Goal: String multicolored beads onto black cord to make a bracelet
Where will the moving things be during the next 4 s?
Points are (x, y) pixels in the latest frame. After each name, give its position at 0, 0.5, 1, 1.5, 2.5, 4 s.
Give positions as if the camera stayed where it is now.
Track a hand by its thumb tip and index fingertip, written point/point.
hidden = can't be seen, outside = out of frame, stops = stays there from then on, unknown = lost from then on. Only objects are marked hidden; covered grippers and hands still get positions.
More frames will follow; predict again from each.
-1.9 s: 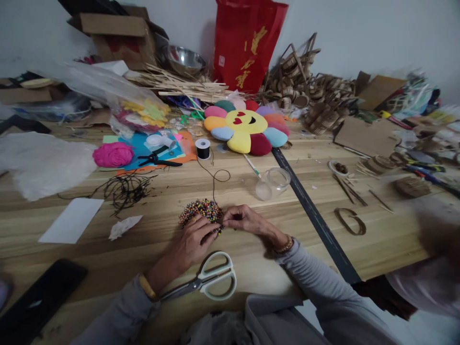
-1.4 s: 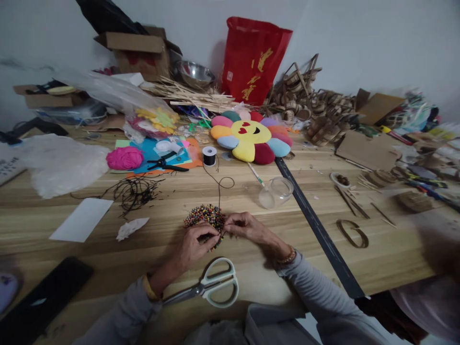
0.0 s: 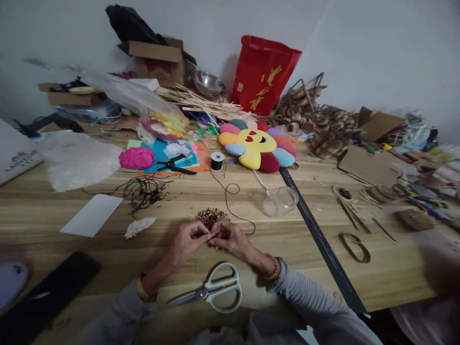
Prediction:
black cord strung with multicolored beads: (216, 247) (216, 248) (218, 253) (223, 252) stops
right hand: (207, 243)/(213, 236) (210, 243)/(212, 242) (212, 246)/(214, 245) (219, 243)/(221, 245) stops

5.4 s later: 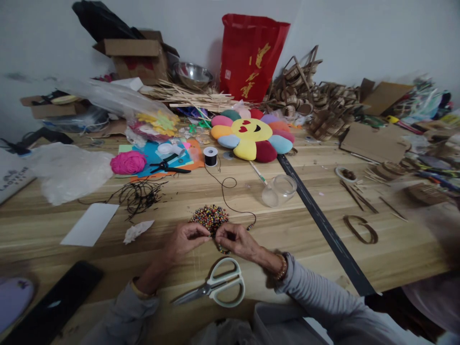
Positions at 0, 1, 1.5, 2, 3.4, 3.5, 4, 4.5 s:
left hand: (208, 240)/(209, 238) (209, 238)/(211, 239) (208, 236)/(209, 238) (208, 237)/(210, 236) (213, 238)/(212, 241) (213, 238)/(214, 240) (213, 238)/(213, 241) (203, 230)/(203, 232)
right hand: (215, 241)/(218, 244) (215, 243)/(218, 245) (215, 241)/(217, 245) (215, 241)/(218, 244) (215, 237)/(219, 239) (215, 241)/(217, 234) (213, 242)/(216, 242) (216, 237)/(219, 241)

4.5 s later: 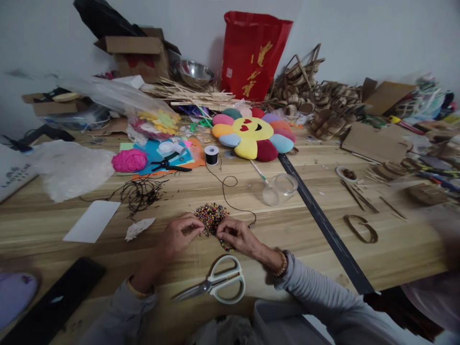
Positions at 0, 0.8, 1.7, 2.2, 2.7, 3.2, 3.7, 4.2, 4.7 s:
left hand: (204, 227)/(204, 230) (209, 234)/(211, 240) (209, 236)/(211, 233) (210, 236)/(211, 233) (210, 237)/(212, 236) (212, 238)/(211, 240) (211, 236)/(209, 239) (216, 238)/(214, 233) (220, 242)/(218, 244)

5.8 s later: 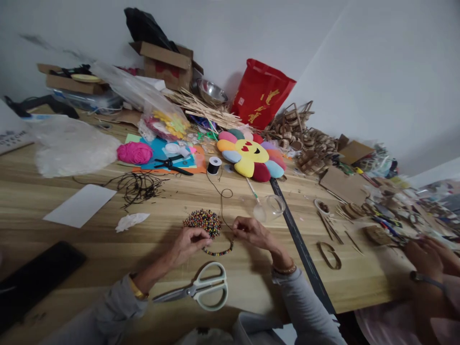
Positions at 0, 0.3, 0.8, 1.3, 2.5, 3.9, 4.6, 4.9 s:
black cord strung with multicolored beads: (220, 253) (212, 254) (211, 253) (211, 255) (207, 256) (206, 253) (206, 256) (206, 248)
right hand: (233, 232)/(234, 234) (220, 234)/(222, 235) (214, 236)/(215, 239) (214, 234)/(215, 237) (213, 239)/(210, 235) (216, 237)/(213, 239) (224, 225)/(223, 229) (226, 225)/(225, 229)

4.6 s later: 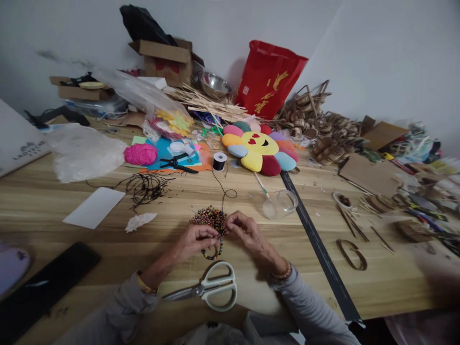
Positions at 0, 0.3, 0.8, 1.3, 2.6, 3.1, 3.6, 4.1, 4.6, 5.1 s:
black cord strung with multicolored beads: (212, 257) (212, 249) (210, 247) (214, 247) (211, 250) (211, 245) (211, 238) (215, 237) (215, 239) (217, 241)
left hand: (220, 242)/(218, 238) (219, 240)/(217, 238) (219, 235)/(218, 235) (221, 243)/(218, 243) (221, 238)/(216, 242) (218, 230)/(212, 235) (215, 227)/(210, 229) (216, 230)/(211, 231) (218, 233)/(214, 235) (221, 239)/(217, 239)
right hand: (229, 225)/(229, 228) (231, 225)/(230, 229) (229, 228)/(229, 231) (228, 228)/(228, 231) (230, 223)/(228, 227) (231, 221)/(227, 222) (229, 226)/(226, 225) (222, 234)/(216, 231) (220, 230)/(219, 235) (226, 222)/(219, 226)

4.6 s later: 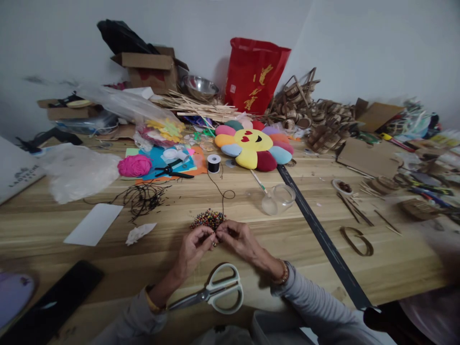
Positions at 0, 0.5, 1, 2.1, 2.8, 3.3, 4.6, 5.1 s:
black cord strung with multicolored beads: (215, 242) (217, 244) (216, 247) (213, 251) (207, 257) (205, 258) (209, 258) (215, 250)
left hand: (217, 236)/(214, 238) (220, 242)/(217, 242) (215, 236)/(215, 235) (219, 240)/(214, 243) (221, 241)/(214, 244) (220, 242)/(213, 243) (222, 243)/(217, 246) (222, 248)/(219, 243)
right hand: (218, 233)/(218, 238) (223, 224)/(218, 229) (225, 225)/(220, 231) (220, 237)/(218, 235) (223, 237)/(222, 245) (221, 244)/(216, 236) (219, 240)/(216, 242) (222, 236)/(221, 240)

